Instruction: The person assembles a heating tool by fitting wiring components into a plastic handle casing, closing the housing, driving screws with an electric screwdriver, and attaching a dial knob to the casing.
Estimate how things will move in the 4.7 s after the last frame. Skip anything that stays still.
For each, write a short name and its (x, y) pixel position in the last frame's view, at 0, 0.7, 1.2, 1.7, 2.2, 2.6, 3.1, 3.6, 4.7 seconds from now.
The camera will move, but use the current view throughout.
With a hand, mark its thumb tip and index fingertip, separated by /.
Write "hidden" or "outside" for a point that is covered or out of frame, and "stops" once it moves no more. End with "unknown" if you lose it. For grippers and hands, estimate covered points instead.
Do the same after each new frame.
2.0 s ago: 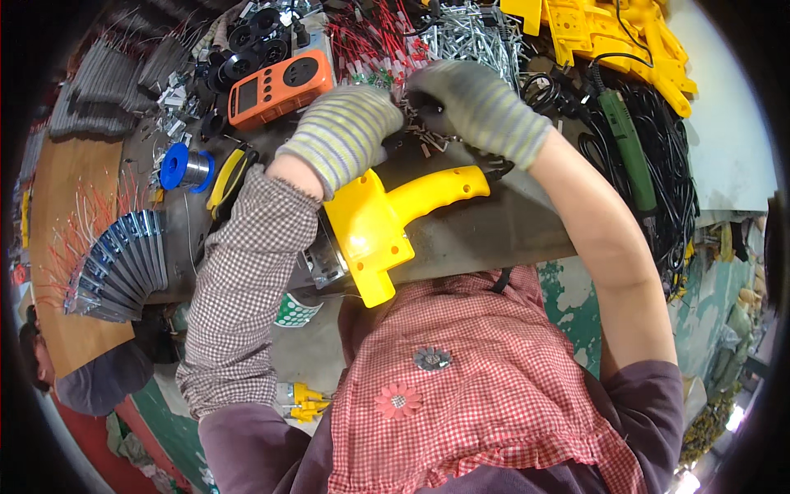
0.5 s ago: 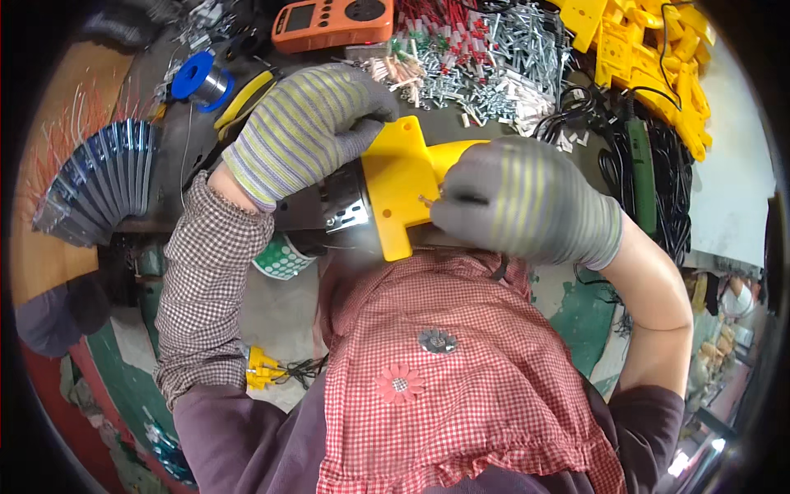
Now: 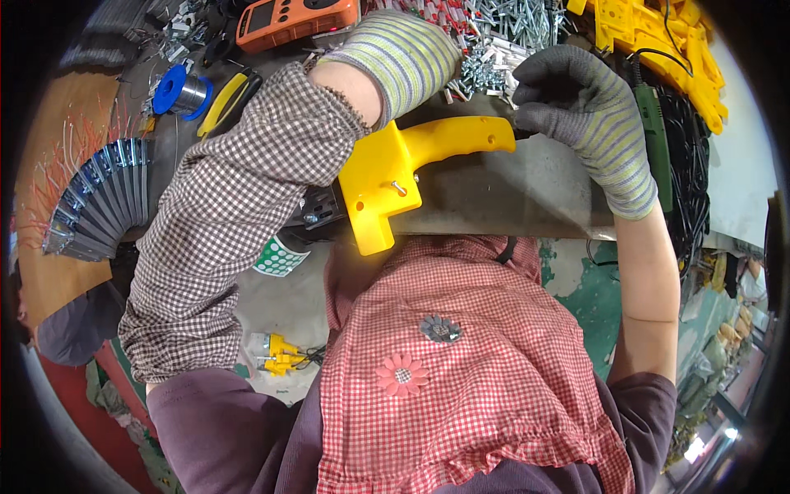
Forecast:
yellow heating tool with metal plate and black cord: (380, 182) (380, 182) (380, 182) (380, 182) (380, 182) (380, 182) (380, 182) (380, 182) (388, 208)
left hand: (409, 90)/(428, 65) (366, 81)/(366, 64) (350, 217)/(347, 199) (353, 219)/(344, 195) (345, 176)/(350, 151) (364, 103)/(373, 85) (366, 114)/(381, 101) (352, 137)/(368, 114) (442, 152)/(461, 105)
right hand: (523, 117)/(521, 75) (486, 116)/(481, 84) (481, 116)/(465, 87) (472, 105)/(451, 67) (449, 206)/(438, 152) (488, 189)/(498, 130) (501, 148)/(507, 101) (472, 73)/(457, 48) (501, 129)/(479, 85)

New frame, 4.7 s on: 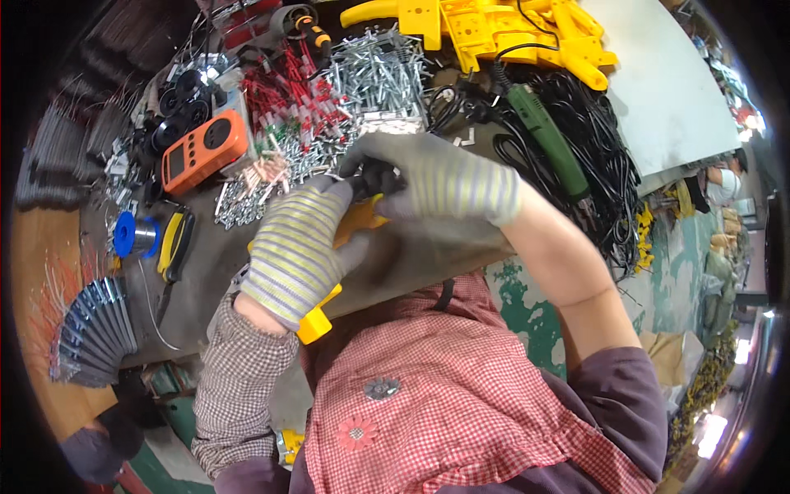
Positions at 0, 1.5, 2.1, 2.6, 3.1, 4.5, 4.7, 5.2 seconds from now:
yellow heating tool with metal plate and black cord: (323, 287) (299, 250) (296, 253) (295, 249) (319, 263) (332, 261) (328, 261) (361, 279)
green electric screwdriver: (548, 141) (526, 193) (535, 176) (515, 148) (527, 289) (309, 468) (285, 461) (248, 403)
left hand: (353, 230)/(356, 188) (398, 232)/(380, 210) (400, 230)/(380, 214) (402, 234)/(374, 196) (309, 253)/(295, 229) (325, 249)/(303, 217) (321, 247)/(300, 217) (353, 260)/(342, 225)
right hand: (394, 196)/(369, 165) (469, 218)/(441, 161) (473, 207)/(444, 111) (425, 205)/(420, 123) (544, 345)/(450, 161) (382, 479)/(303, 425) outside/(312, 461) (414, 455)/(260, 303)

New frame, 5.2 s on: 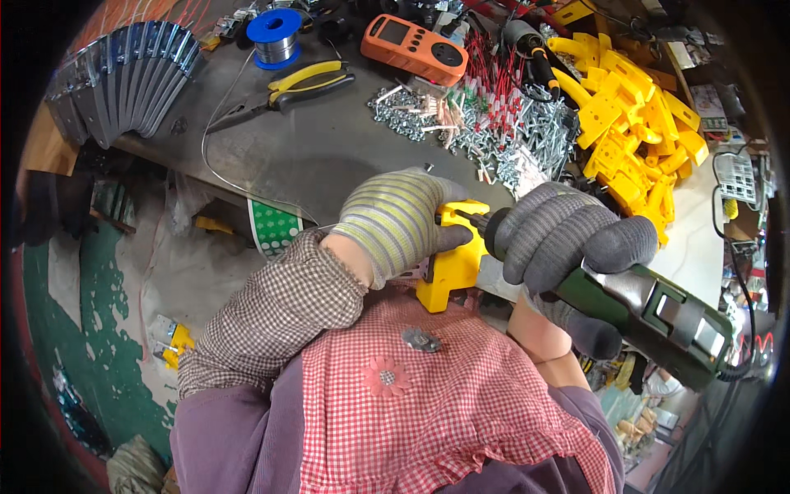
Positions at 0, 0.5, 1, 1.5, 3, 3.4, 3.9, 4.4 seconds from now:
yellow heating tool with metal plate and black cord: (458, 256) (457, 264) (461, 255) (459, 257) (443, 247) (441, 247) (441, 248) (454, 247)
green electric screwdriver: (623, 303) (606, 298) (626, 292) (627, 299) (567, 244) stops
left hand: (464, 237)/(462, 204) (461, 239)/(449, 219) (463, 244)/(458, 205) (459, 245)/(459, 205) (415, 172)/(422, 148) (369, 135)/(365, 119) (388, 170)/(389, 160) (411, 231)/(404, 214)
right hand: (611, 379)/(603, 245) (625, 396)/(648, 267) (617, 347)/(601, 241) (612, 329)/(593, 253) (623, 251)/(609, 227) (620, 249)/(606, 228) (622, 253)/(607, 230) (623, 242)/(606, 224)

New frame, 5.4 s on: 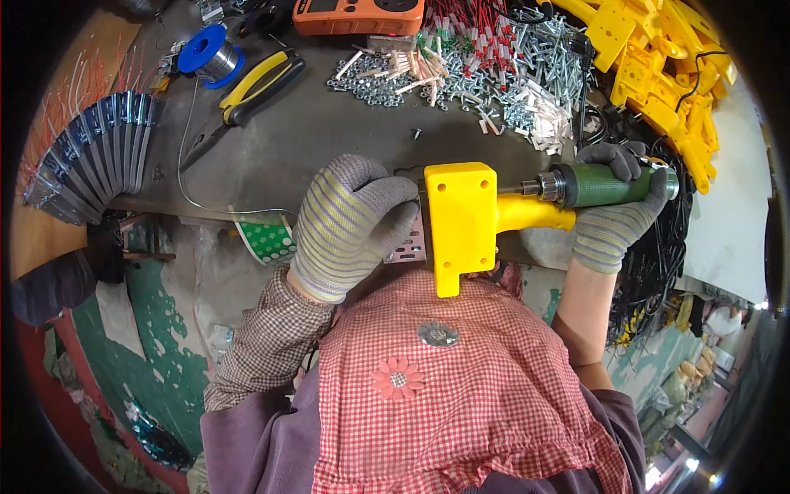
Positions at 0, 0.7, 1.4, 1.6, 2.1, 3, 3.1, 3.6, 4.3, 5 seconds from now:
yellow heating tool with metal plate and black cord: (460, 222) (467, 217) (467, 214) (444, 212) (450, 211) (454, 215) (453, 214) (452, 214) (451, 213) (445, 177)
green electric screwdriver: (601, 185) (623, 209) (609, 247) (603, 248) (603, 249) (599, 242) (599, 241) (595, 240) (690, 220) (659, 189)
left hand: (402, 208)/(404, 189) (409, 198)/(412, 185) (399, 181)/(398, 166) (322, 100)/(316, 85) (336, 107)/(338, 92) (404, 257)/(402, 244) (404, 258)/(403, 244) (403, 261)/(406, 250) (396, 259)/(400, 256) (360, 211)/(340, 165)
right hand: (668, 174)/(647, 157) (686, 214)/(669, 185) (663, 243)/(647, 221) (660, 242)/(642, 217) (664, 243)/(647, 217) (664, 237)/(645, 214) (664, 236)/(645, 213) (662, 233)/(643, 209) (683, 201)/(693, 182) (581, 48)/(598, 38)

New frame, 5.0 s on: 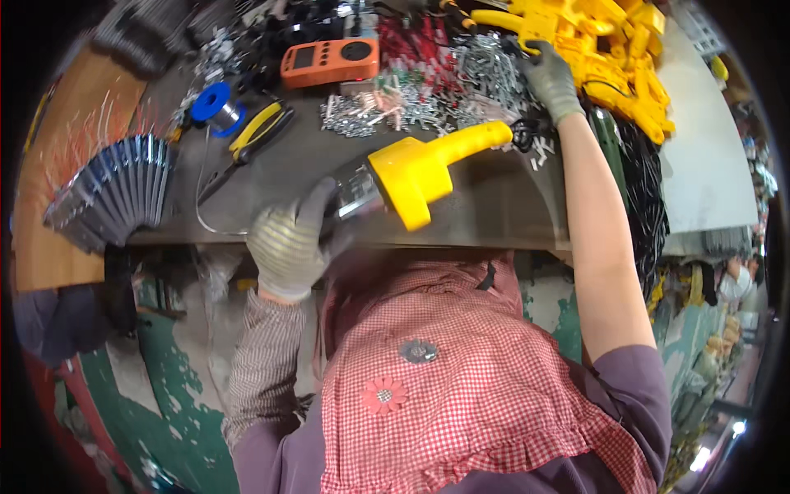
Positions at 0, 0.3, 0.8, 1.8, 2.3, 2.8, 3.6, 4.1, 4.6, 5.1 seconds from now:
yellow heating tool with metal plate and black cord: (410, 177) (379, 149) (356, 160) (341, 161) stops
black round dial knob: hidden hidden hidden hidden (311, 3) (351, 149) (339, 145) stops
left hand: (351, 222)/(330, 183) (305, 153)/(285, 149) (289, 165)/(273, 167) (352, 68)/(361, 39) (361, 64)/(373, 46) (351, 52)/(364, 34) (354, 47)/(368, 32) (347, 37)/(364, 34) (347, 41)/(350, 41) (360, 37)/(352, 46)
right hand: (519, 57)/(533, 43) (512, 60)/(528, 48) (407, 16)/outside (315, 8)/(293, 8) (344, 13)/outside (389, 163)/(373, 149) (344, 155)/(330, 138) (332, 155)/(348, 135) (367, 142)/(351, 148) (355, 140)/(340, 138)

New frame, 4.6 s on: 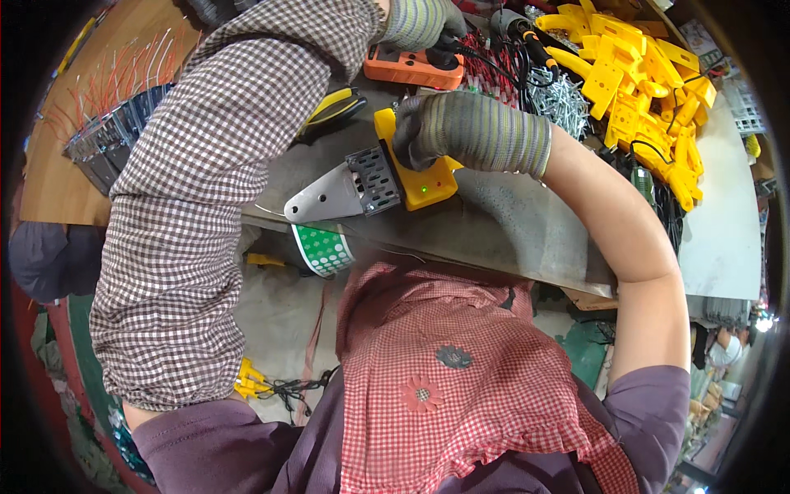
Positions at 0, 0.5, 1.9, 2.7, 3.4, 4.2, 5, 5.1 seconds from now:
yellow heating tool with metal plate and black cord: (413, 170) (413, 170) (413, 170) (413, 170) (421, 165) (368, 195) (298, 286) (266, 281)
black round dial knob: (412, 146) (414, 149) (415, 153) (415, 153) (415, 152) (359, 180) hidden hidden
left hand: (437, 49)/(439, 50) (445, 47)/(435, 54) (332, 261)/(333, 246) (306, 259)/(288, 249) (379, 212)/(365, 146) (330, 259)/(297, 170) (166, 322)/(173, 320) (139, 299)/(148, 302)
right hand: (431, 152)/(415, 154) (427, 148)/(412, 143) (337, 245)/(331, 227) (431, 186)/(431, 176) (459, 188)/(466, 181) (485, 6)/outside (355, 337)/(314, 309) (432, 323)/(408, 301)

